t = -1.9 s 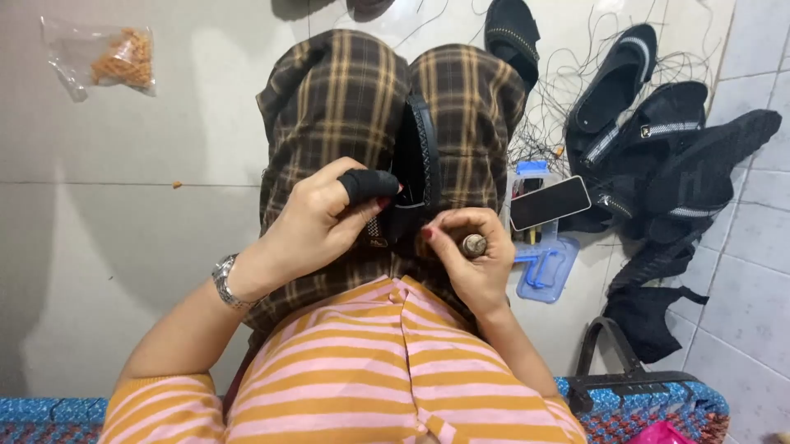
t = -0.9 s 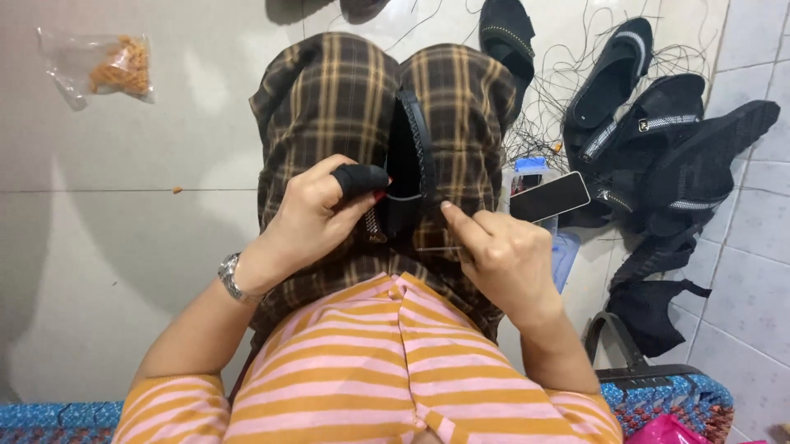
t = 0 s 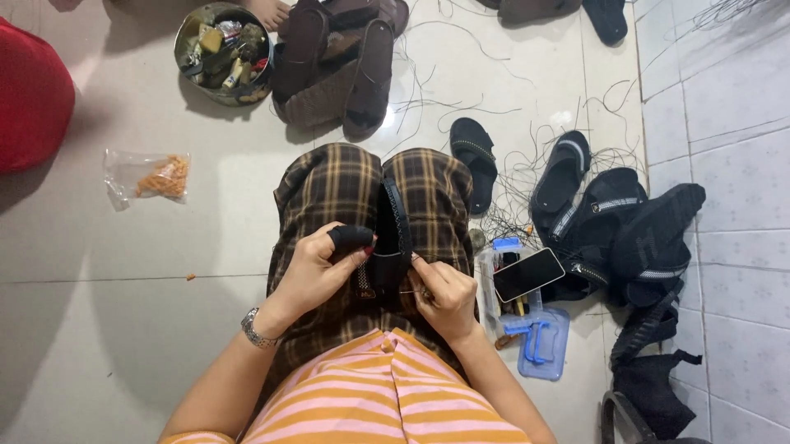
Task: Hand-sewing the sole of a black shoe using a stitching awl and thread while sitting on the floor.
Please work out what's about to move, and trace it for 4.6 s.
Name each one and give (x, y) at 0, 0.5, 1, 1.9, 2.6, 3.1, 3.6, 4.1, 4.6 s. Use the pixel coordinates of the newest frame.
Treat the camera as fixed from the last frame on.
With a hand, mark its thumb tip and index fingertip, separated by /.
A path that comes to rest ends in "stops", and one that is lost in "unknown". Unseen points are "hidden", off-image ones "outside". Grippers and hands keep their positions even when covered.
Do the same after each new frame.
stitching awl with wooden handle: (425, 292) (426, 293) (427, 294) (424, 301) (779, 406) (448, 293) (443, 281) (510, 298) (439, 285)
black sewing thread: (377, 249) (378, 250) (378, 251) (377, 251) (242, 228) (332, 250) (422, 273) hidden hidden
left hand: (367, 246)/(376, 235) (369, 248)/(377, 237) (369, 248)/(377, 237) (369, 247)/(377, 236) (200, 214)/(181, 189) (358, 273)/(318, 285) (375, 211)/(393, 219) (276, 191)/(261, 168) (398, 239)/(376, 215)
right hand: (416, 269)/(411, 255) (421, 270)/(411, 256) (420, 270)/(411, 254) (416, 270)/(409, 260) (752, 375)/(783, 384) (425, 275)/(423, 282) (419, 269)/(417, 271) (524, 298)/(515, 273) (434, 297)/(412, 265)

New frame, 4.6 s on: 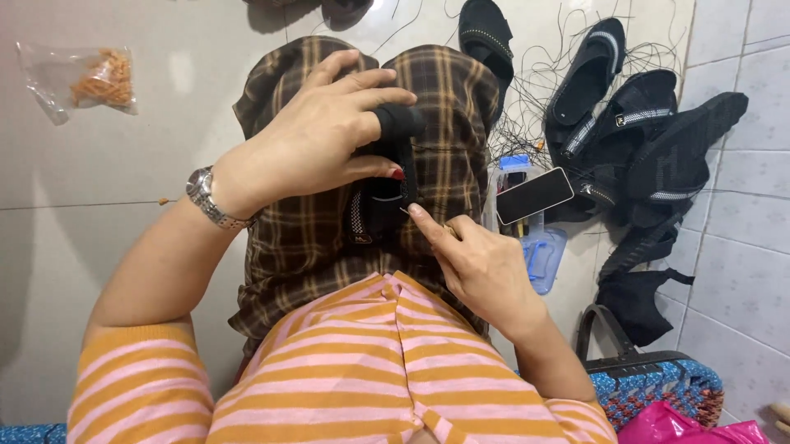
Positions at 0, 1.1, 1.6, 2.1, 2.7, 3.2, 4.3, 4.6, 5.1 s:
stitching awl with wooden handle: (446, 231) (413, 229) (415, 229) (466, 249) (448, 242) hidden (449, 231) (460, 227) (426, 236)
black shoe with patterned strap: (385, 191) (387, 173) (390, 172) (384, 170) (384, 170) (384, 170) (384, 170) (383, 169) (386, 177)
black sewing thread: hidden hidden (388, 192) (423, 221) (420, 208) (203, 131) (171, 99) (161, 89) (161, 89)
left hand: (397, 177)/(370, 144) (351, 212)/(336, 195) (376, 194)/(381, 192) (355, 175)/(368, 154) (358, 190)/(369, 176) (180, 117)/(145, 87) (243, 58)/(195, 61) (379, 157)/(373, 122) (364, 201)/(372, 181)
right hand: (439, 242)/(414, 208) (404, 235)/(414, 216) (407, 234)/(414, 214) (435, 249)/(444, 226) (456, 230)/(435, 215) unknown

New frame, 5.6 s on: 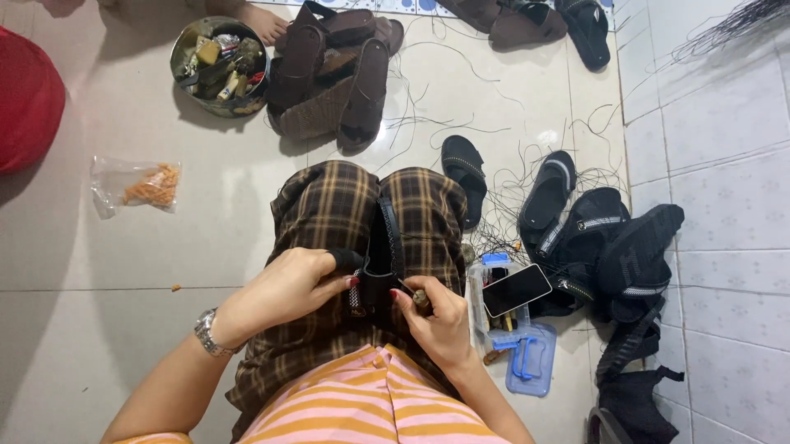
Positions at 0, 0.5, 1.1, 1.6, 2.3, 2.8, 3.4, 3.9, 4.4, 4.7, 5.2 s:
stitching awl with wooden handle: (418, 297) (418, 302) (438, 304) (427, 399) (429, 353) (418, 356) (437, 301) (439, 304) (429, 309) (418, 300) (408, 298)
black sewing thread: (395, 279) (385, 279) (389, 349) (395, 429) (393, 412) (392, 419) (172, 215) hidden hidden hidden hidden
left hand: (353, 282)/(316, 288) (353, 271)/(371, 288) (300, 247)/(288, 260) (378, 420)/outside (409, 408)/(413, 304) (389, 352)/(379, 353) (389, 260)/(369, 234) (393, 260)/(373, 234) (400, 264)/(377, 225) (402, 262)/(371, 225) (349, 267)/(316, 271)
right hand: (396, 295)/(407, 285) (396, 292)/(401, 299) (419, 289)/(419, 283) (396, 396)/(383, 386) (391, 345)/(402, 326) (402, 343)/(403, 326) (431, 313)/(408, 282) (436, 320)/(410, 279) (428, 313)/(416, 280) (416, 306)/(407, 284) (405, 308)/(411, 294)

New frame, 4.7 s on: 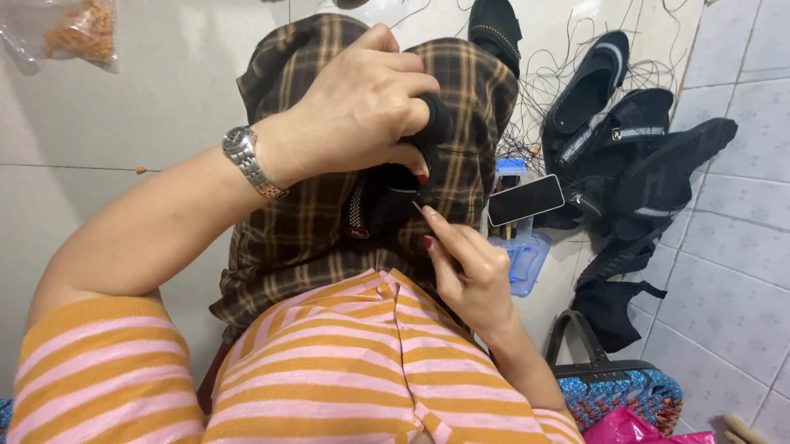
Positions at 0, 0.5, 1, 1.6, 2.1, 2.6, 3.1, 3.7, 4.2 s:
stitching awl with wooden handle: (438, 234) (424, 227) (415, 231) (480, 284) (488, 257) (524, 259) (462, 253) (469, 252) (451, 243)
black shoe with patterned strap: (395, 185) (401, 171) (398, 165) (403, 161) (398, 176) (397, 169) stops
black sewing thread: hidden hidden (390, 195) (437, 248) (428, 231) (426, 224) (424, 218) (389, 193) (226, 156)
left hand: (420, 181)/(385, 130) (354, 189)/(310, 194) (371, 188)/(357, 191) (377, 196)/(398, 185) (368, 207)/(384, 193) (315, 173)/(314, 156) (339, 202)/(339, 181) (367, 194)/(348, 208) (378, 195)/(349, 189)
right hand: (434, 240)/(427, 215) (419, 239)/(428, 223) (406, 236)/(414, 221) (483, 299)/(469, 273) (440, 266)/(442, 269) (551, 232)/(541, 227) (453, 228)/(448, 206) (443, 226)/(444, 198) (415, 222)/(415, 224)

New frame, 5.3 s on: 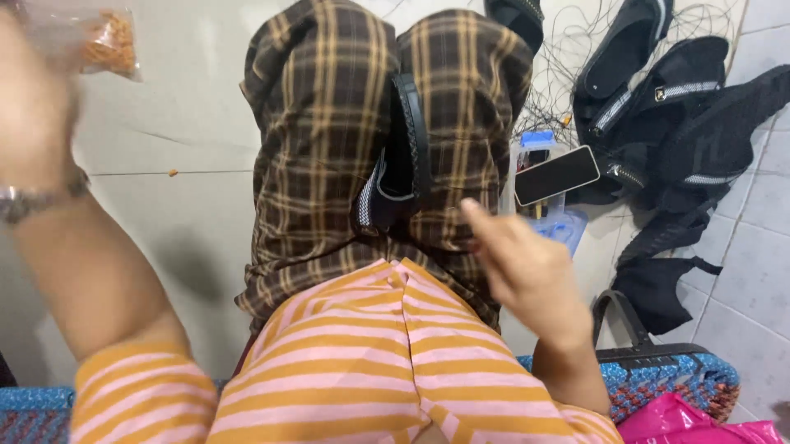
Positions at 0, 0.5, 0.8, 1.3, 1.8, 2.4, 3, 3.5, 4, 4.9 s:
stitching awl with wooden handle: (476, 247) (468, 232) (475, 234) (442, 222) (426, 229) (496, 277) (457, 259) (444, 240) (658, 213) (472, 228)
black shoe with patterned strap: (397, 158) (395, 187) (401, 187) (400, 188) (399, 164) stops
black sewing thread: (185, 144) hidden hidden hidden (246, 146) (444, 248) (400, 195) (389, 189) (339, 152) (219, 67)
left hand: (83, 53)/(49, 21) (413, 180)/(381, 135) (429, 177)/(392, 133) (436, 178)/(397, 119) (368, 232)/(393, 217) (381, 191)/(400, 173) (373, 189)/(387, 169) (369, 197)/(380, 180) (333, 191)/(326, 191) (247, 69)/(206, 9)
right hand: (485, 246)/(472, 209) (456, 243)/(432, 208) (464, 250)/(440, 203) (431, 230)/(437, 203) (416, 235)/(426, 216) (494, 287)/(479, 266) (434, 246)/(430, 238) (454, 215)/(451, 201) (573, 220)/(589, 192) (463, 235)/(441, 201)

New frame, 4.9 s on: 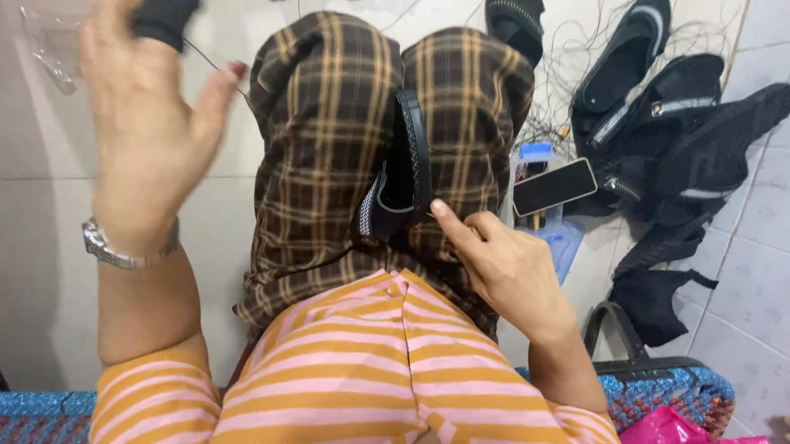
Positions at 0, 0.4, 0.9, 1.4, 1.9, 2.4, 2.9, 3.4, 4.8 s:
stitching awl with wooden handle: (472, 233) (467, 230) (455, 227) (449, 231) (434, 222) (435, 234) (487, 257) (493, 263) (657, 225)
black sewing thread: (216, 68) hidden hidden hidden hidden (405, 202) (426, 249) (422, 252) hidden
left hand: (245, 70)/(203, 8) (407, 186)/(405, 112) (432, 180)/(391, 122) (434, 182)/(384, 121) (362, 219)/(352, 192) (384, 210)/(382, 210) (369, 190)/(384, 159) (364, 177)/(382, 157) (309, 172)/(317, 140)
right hand: (462, 240)/(441, 205) (455, 237)/(433, 208) (454, 240)/(436, 204) (450, 238)/(437, 209) (437, 238)/(439, 219) (435, 247)/(438, 221) (450, 269)/(467, 241) (447, 264)/(453, 242) (647, 249)/(638, 219)

